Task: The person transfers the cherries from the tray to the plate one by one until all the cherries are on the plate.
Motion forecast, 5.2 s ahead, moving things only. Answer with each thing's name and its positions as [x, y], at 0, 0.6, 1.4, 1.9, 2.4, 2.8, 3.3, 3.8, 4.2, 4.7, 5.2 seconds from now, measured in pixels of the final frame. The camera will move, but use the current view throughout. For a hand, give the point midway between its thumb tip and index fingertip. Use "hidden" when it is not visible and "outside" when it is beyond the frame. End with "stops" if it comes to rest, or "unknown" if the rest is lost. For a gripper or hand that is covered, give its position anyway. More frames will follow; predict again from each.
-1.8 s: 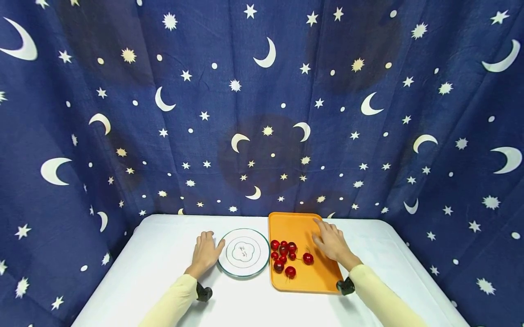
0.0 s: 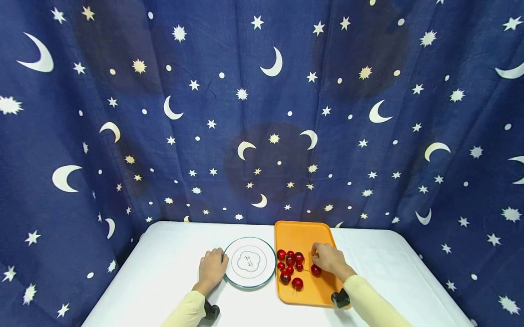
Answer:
red cherry: [316, 270] [313, 262] [295, 243] [283, 245] [276, 244] [272, 250] [267, 253] [264, 256] stops
right hand: [323, 259] [325, 251] [313, 237] [302, 240] [293, 239] [288, 244] [286, 246] [299, 244] [313, 246] [318, 265] [315, 275]

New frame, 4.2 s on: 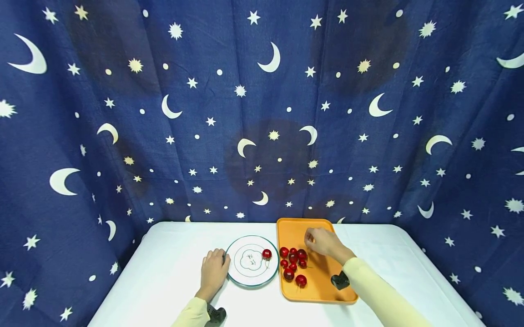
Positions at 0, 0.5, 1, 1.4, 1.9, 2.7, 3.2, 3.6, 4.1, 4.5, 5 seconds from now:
red cherry: [302, 254] [302, 254] [303, 256] [303, 256] [302, 255] [306, 252] [293, 238] [281, 243] [274, 251] stops
right hand: [315, 243] [320, 262] [318, 272] [321, 274] [320, 273] [318, 244] [307, 230] [295, 234] [292, 241] [294, 246] [300, 246]

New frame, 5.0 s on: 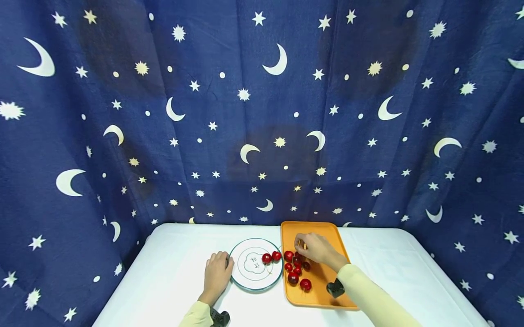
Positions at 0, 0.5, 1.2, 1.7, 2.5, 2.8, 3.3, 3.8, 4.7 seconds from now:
red cherry: [293, 278] [293, 278] [293, 278] [294, 277] [292, 277] [292, 277] [286, 264] [279, 260] [267, 273]
right hand: [305, 250] [303, 264] [307, 280] [304, 277] [299, 280] [299, 280] [292, 267] [287, 263] [289, 261]

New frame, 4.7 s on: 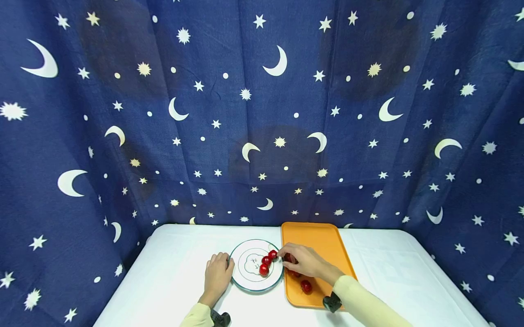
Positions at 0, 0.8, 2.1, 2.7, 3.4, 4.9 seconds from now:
small red cherry: hidden [298, 256] [298, 255] [300, 246] [287, 243] [271, 261]
right hand: [289, 261] [308, 249] [305, 258] [306, 249] [294, 245] [289, 257]

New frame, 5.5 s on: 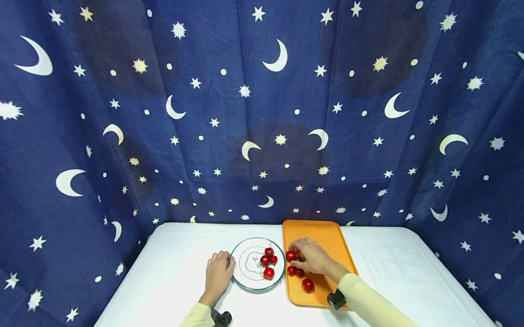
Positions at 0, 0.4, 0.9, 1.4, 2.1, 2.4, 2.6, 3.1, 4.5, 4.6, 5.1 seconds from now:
red cherry: [291, 256] [291, 258] [290, 247] [280, 251] [274, 257] stops
small red cherry: [309, 265] [309, 265] [309, 265] [309, 265] [309, 265] [309, 265] [309, 265] [309, 265] [310, 250] [309, 247] [293, 242]
right hand: [299, 258] [299, 260] [298, 250] [288, 254] [283, 257] [289, 251] [297, 250] [307, 253] [315, 247] [314, 244] [300, 239]

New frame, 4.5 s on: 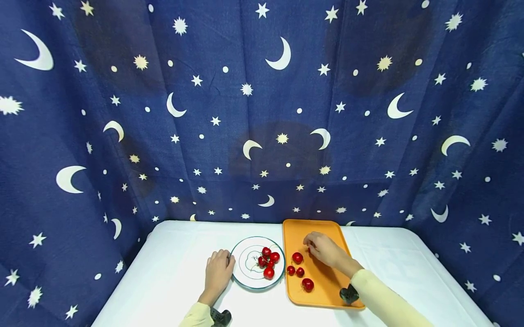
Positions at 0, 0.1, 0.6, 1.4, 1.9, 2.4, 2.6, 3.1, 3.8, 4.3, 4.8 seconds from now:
small red cherry: [310, 250] [309, 246] [294, 241] [276, 248] stops
red cherry: [297, 258] [297, 258] [297, 258] [297, 258] [297, 258] [297, 258] [297, 258] [298, 257] [296, 250] [287, 245] [279, 250]
right hand: [315, 247] [315, 244] [300, 239] [284, 245] [286, 247] [302, 244] [306, 248] [305, 259] [302, 253] [293, 248] [286, 253]

